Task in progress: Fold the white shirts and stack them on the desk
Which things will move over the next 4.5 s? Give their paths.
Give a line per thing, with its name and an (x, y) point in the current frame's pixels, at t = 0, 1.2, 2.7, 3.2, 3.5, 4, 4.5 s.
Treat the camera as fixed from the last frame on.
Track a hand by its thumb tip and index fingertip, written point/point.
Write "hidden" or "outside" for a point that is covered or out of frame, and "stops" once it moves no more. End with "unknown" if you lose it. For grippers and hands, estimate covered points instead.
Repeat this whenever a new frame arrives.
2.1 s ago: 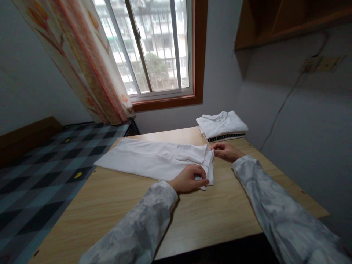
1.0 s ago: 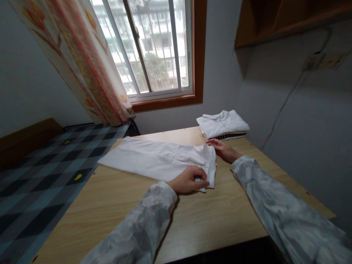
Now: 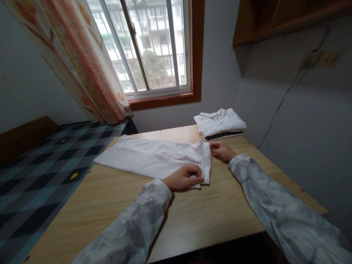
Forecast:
white collared shirt: (157, 158) (157, 157) (157, 159) (158, 158) (158, 158) (162, 162) (193, 159)
left hand: (207, 182)/(199, 182) (208, 182)/(200, 183) (201, 173)/(199, 156) (203, 180)/(203, 161) (200, 182)/(200, 161) (168, 157)/(164, 147) (155, 162)/(156, 153)
right hand: (206, 151)/(208, 151) (204, 152)/(203, 145) (205, 152)/(204, 143) (200, 157)/(196, 148) (205, 157)/(204, 148) (210, 157)/(207, 150) (240, 144)/(244, 144)

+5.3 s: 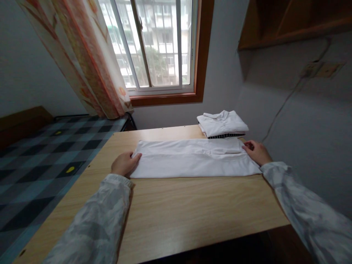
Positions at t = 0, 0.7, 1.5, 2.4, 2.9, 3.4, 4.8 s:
white collared shirt: (194, 158) (186, 159) (186, 162) (196, 159) stops
left hand: (141, 154)/(136, 159) (137, 158)/(130, 167) (140, 145)/(139, 145) (163, 151)/(164, 148) (180, 160)/(185, 153) (185, 145)/(190, 143) (187, 140)/(183, 141)
right hand: (242, 146)/(244, 146) (191, 159)/(189, 146) (177, 166)/(174, 154) (188, 149)/(189, 139) (191, 144)/(191, 140) (191, 145)/(190, 141) unknown

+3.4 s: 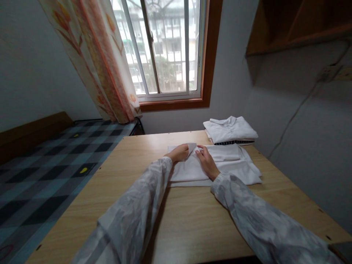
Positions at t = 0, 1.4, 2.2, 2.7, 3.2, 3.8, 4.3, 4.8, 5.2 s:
left hand: (191, 151)/(196, 149) (193, 146)/(189, 146) (190, 146)/(186, 148) (192, 160)/(189, 149) (172, 160)/(165, 163) (169, 157)/(162, 163) (171, 161)/(165, 164) unknown

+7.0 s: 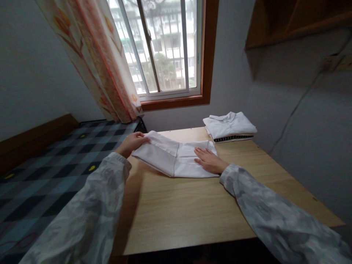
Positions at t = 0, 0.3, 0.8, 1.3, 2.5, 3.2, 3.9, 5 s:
white collared shirt: (176, 156) (190, 156) (201, 155) (198, 154) (189, 162) (180, 171) (186, 165) (187, 162)
left hand: (152, 140)/(146, 140) (190, 131)/(185, 129) (203, 150)/(201, 146) (188, 176)/(188, 156) (165, 165)/(175, 160) (161, 158)/(162, 154) (165, 152)/(164, 158) (168, 155)/(161, 147)
right hand: (195, 160)/(193, 151) (197, 155)/(192, 151) (211, 137)/(199, 142) unknown

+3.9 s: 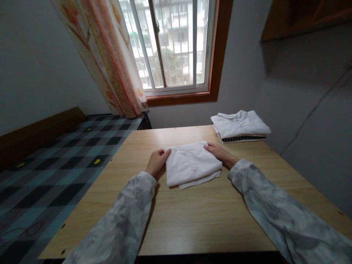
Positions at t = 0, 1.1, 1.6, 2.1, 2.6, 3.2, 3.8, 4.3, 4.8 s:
white collared shirt: (192, 164) (193, 161) (195, 158) (191, 159) (192, 159) (196, 160) (193, 156) (192, 154) (194, 158)
left hand: (171, 149)/(170, 156) (173, 152)/(167, 144) (182, 160)/(185, 145) (190, 159)/(189, 146) (185, 157)/(182, 146) (184, 190)/(190, 164) (176, 152)/(176, 152) (174, 132)/(175, 138) (172, 153)/(170, 155)
right hand: (201, 147)/(202, 150) (201, 143)/(200, 143) unknown

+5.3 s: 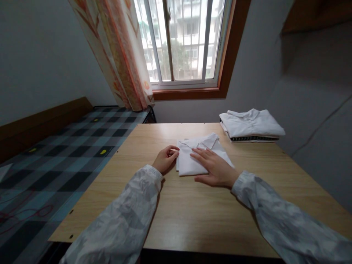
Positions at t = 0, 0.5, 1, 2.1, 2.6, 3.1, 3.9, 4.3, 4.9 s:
white collared shirt: (202, 155) (205, 152) (201, 155) (196, 153) (200, 152) (196, 155) stops
left hand: (181, 154)/(180, 151) (183, 159)/(179, 155) (183, 159)/(179, 158) (186, 158)/(181, 162) (180, 154)/(177, 161) (176, 151)/(173, 154) (174, 148)/(171, 153) (173, 151)/(171, 155) (187, 158)/(185, 146)
right hand: (196, 178)/(190, 155) (194, 165)/(191, 151) (188, 146)/(189, 140) (183, 142)/(183, 139) (214, 144)/(213, 141) (212, 147)/(214, 150) (213, 148)/(215, 148) (212, 146)/(218, 151) (208, 155)/(207, 144)

